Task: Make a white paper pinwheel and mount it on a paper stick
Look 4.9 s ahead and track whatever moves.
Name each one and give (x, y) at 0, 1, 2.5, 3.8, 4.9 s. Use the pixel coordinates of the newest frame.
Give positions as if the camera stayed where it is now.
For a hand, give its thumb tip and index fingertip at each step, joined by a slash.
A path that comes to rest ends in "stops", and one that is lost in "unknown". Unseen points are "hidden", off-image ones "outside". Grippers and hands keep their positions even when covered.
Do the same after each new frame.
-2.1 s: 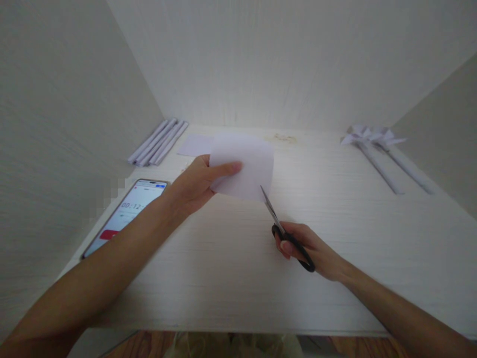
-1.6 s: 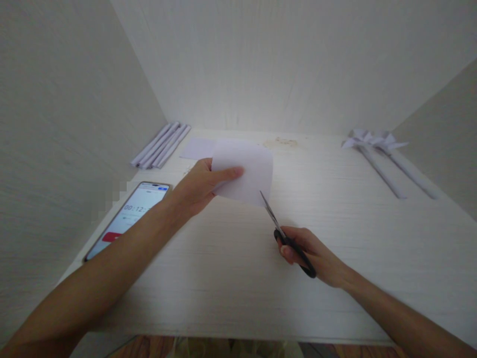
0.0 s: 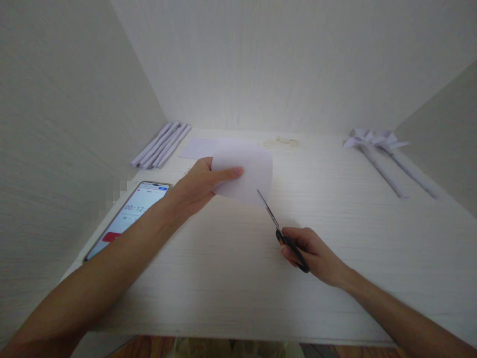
white paper square: (243, 171) (246, 170) (251, 180) (253, 180) (256, 191)
black-handled scissors: (280, 231) (281, 230) (281, 229) (280, 229) (290, 237)
left hand: (246, 171)/(245, 167) (249, 176)/(248, 167) (253, 185)/(252, 177) (255, 189)/(255, 181) (249, 186)/(257, 180)
right hand: (278, 247)/(292, 258) (277, 247)/(290, 258) (277, 245)/(291, 256) (276, 243)/(291, 256) (307, 253)/(297, 268)

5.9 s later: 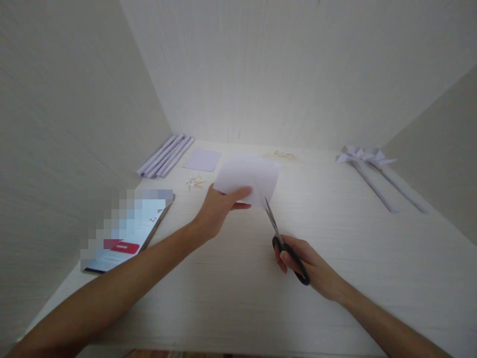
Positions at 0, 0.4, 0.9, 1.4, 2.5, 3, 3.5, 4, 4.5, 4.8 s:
white paper square: (248, 180) (249, 180) (249, 180) (249, 181) (250, 180) (250, 180) (252, 181) (258, 188) stops
left hand: (253, 187)/(251, 179) (254, 189)/(251, 180) (255, 189)/(251, 181) (255, 190)/(252, 180) (255, 190)/(253, 182) (256, 191)/(253, 181) (258, 192)/(255, 184) (263, 200)/(260, 193) stops

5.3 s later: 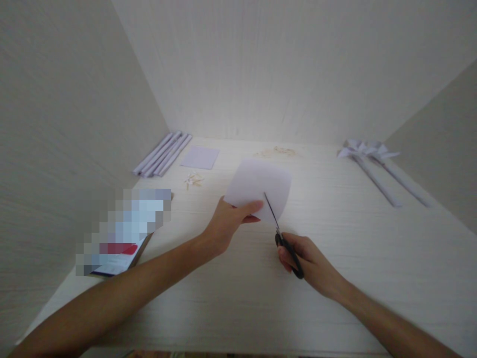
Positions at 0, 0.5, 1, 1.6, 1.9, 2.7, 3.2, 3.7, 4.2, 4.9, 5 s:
white paper square: (259, 187) (261, 185) (264, 186) (263, 187) (243, 172) (245, 173) stops
left hand: (265, 202)/(262, 193) (265, 202)/(262, 194) (248, 185)/(248, 187) (266, 207)/(265, 196) (253, 188)/(247, 171) (255, 189)/(251, 177) stops

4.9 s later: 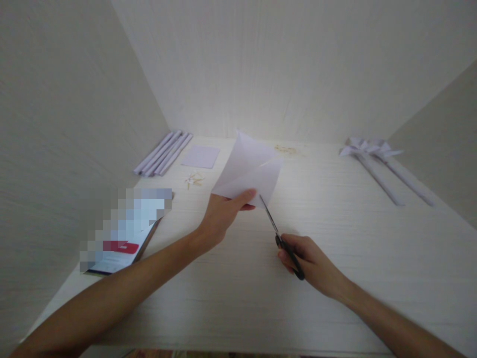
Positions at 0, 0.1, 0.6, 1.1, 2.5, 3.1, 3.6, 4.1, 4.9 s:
white paper square: (249, 172) (249, 172) (253, 175) (253, 176) (253, 177) (253, 176) (257, 180) (260, 183) (261, 184)
left hand: (257, 189)/(251, 176) (257, 189)/(251, 176) (261, 192)/(254, 179) (260, 192)/(254, 180) (259, 193)/(257, 188) (260, 194)/(258, 189) (262, 198)/(261, 195) (265, 203)/(263, 204) (267, 204)/(264, 208)

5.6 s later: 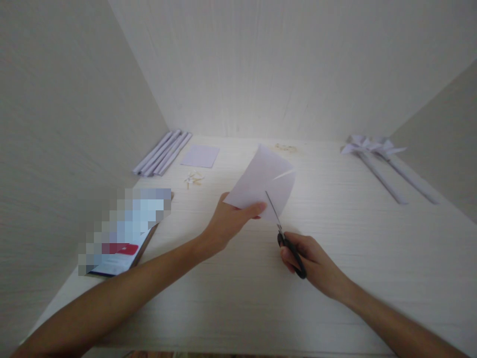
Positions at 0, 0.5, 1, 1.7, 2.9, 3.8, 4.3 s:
white paper square: (262, 183) (265, 182) (244, 166) (246, 170) stops
left hand: (267, 202)/(263, 203) (262, 195)/(260, 198) (253, 185)/(250, 178) (257, 187)/(254, 179) (258, 188)/(254, 183) stops

